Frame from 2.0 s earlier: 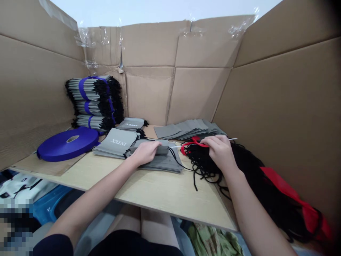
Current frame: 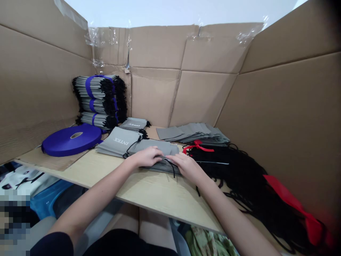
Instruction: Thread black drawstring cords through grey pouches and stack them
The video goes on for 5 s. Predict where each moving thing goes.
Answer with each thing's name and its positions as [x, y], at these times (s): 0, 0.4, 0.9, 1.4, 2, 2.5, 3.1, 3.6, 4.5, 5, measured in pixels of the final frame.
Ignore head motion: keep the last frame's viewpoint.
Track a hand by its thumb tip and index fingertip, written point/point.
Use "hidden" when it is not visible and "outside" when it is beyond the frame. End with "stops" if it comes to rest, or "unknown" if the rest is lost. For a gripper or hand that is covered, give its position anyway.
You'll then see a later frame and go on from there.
long metal threading needle: [199, 161] [199, 163] [200, 165] [200, 165] [201, 165] [200, 165] [201, 165] [202, 171] [207, 161] [201, 150]
black drawstring cord: [172, 164] [171, 164] [172, 164] [171, 164] [172, 164] [171, 164] [172, 167] [170, 167] [173, 159] [171, 154]
left hand: [162, 159]/[164, 159] [162, 157]/[160, 159] [163, 157]/[161, 159] [163, 156]/[160, 159] [162, 157]/[161, 159] [163, 157]/[160, 159] [163, 158]/[161, 161] [165, 158]/[160, 159] [165, 149]/[162, 151] [166, 150]/[166, 148]
right hand: [176, 161]/[166, 158] [174, 160]/[166, 158] [175, 160]/[166, 157] [174, 161]/[166, 157] [175, 161]/[166, 158] [177, 162]/[166, 157] [175, 163]/[167, 159] [170, 160]/[167, 154] [176, 154]/[171, 153] [171, 143]/[174, 152]

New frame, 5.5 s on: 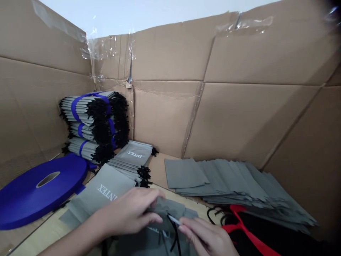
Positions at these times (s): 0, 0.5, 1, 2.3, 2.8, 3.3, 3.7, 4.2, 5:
grey INTEX pouch: [152, 220] [139, 224] [136, 227] outside outside [140, 237] [146, 255] [168, 250] [164, 246]
long metal threading needle: [177, 222] [220, 215] [163, 207] outside outside hidden hidden hidden hidden
black drawstring cord: [176, 236] [165, 219] [161, 229] outside outside outside outside outside outside
left hand: [162, 220]/[162, 205] [151, 194]/[145, 201] [145, 203]/[145, 207] outside/[161, 254] outside [161, 228]/[154, 223] outside [143, 207]/[143, 204] [137, 210]/[135, 208]
right hand: [183, 223]/[176, 227] [175, 204]/[166, 197] [159, 206]/[173, 229] outside outside outside outside outside outside

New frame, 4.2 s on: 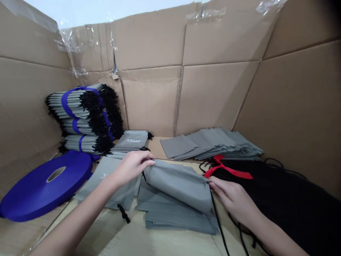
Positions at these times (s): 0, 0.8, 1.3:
black drawstring cord: [217, 217] [211, 215] [213, 206]
left hand: [155, 162]/[154, 162] [149, 172]/[148, 171] [154, 168]/[149, 170]
right hand: [210, 183]/[208, 191] [200, 184]/[206, 192] [205, 177]/[211, 188]

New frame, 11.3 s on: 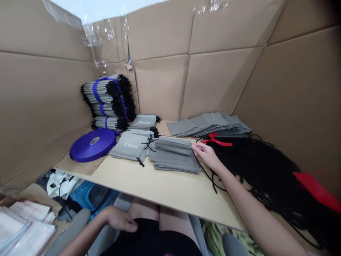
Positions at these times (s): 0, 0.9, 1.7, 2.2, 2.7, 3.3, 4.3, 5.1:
grey INTEX pouch: [173, 148] [173, 146] [171, 148] [171, 152] [172, 151] [178, 144] [182, 139] [180, 141]
black drawstring cord: [204, 169] [204, 168] [202, 167] [201, 166] [199, 163] [204, 158] [204, 158] [201, 155]
right hand: [192, 146]/[192, 149] [191, 146]/[191, 150] [192, 147]/[192, 150] [192, 149]/[192, 151] [193, 146]/[194, 149] [199, 141]/[199, 146] [203, 139]/[204, 144] [200, 140]/[200, 144]

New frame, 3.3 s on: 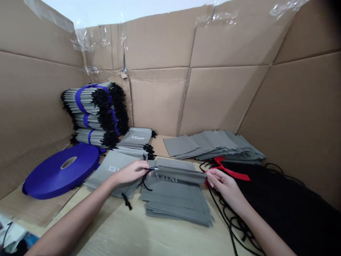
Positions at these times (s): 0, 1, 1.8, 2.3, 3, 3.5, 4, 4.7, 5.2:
grey INTEX pouch: [178, 175] [185, 169] [181, 171] [179, 172] [176, 170] [175, 170] [174, 170] [178, 165] [173, 170]
left hand: [147, 169]/[152, 177] [139, 154]/[136, 160] [152, 169]/[153, 170] [153, 168]/[152, 173] [153, 166]/[150, 170] [152, 166]/[150, 168] [150, 165]/[149, 166] [133, 151]/[133, 154] [155, 178]/[160, 166]
right hand: [207, 174]/[206, 178] [212, 170]/[212, 175] [208, 171]/[207, 176] [205, 173]/[204, 178] [200, 175]/[202, 171] [198, 181]/[197, 173] [198, 182]/[194, 179] [201, 179]/[197, 178] [200, 178]/[195, 178]

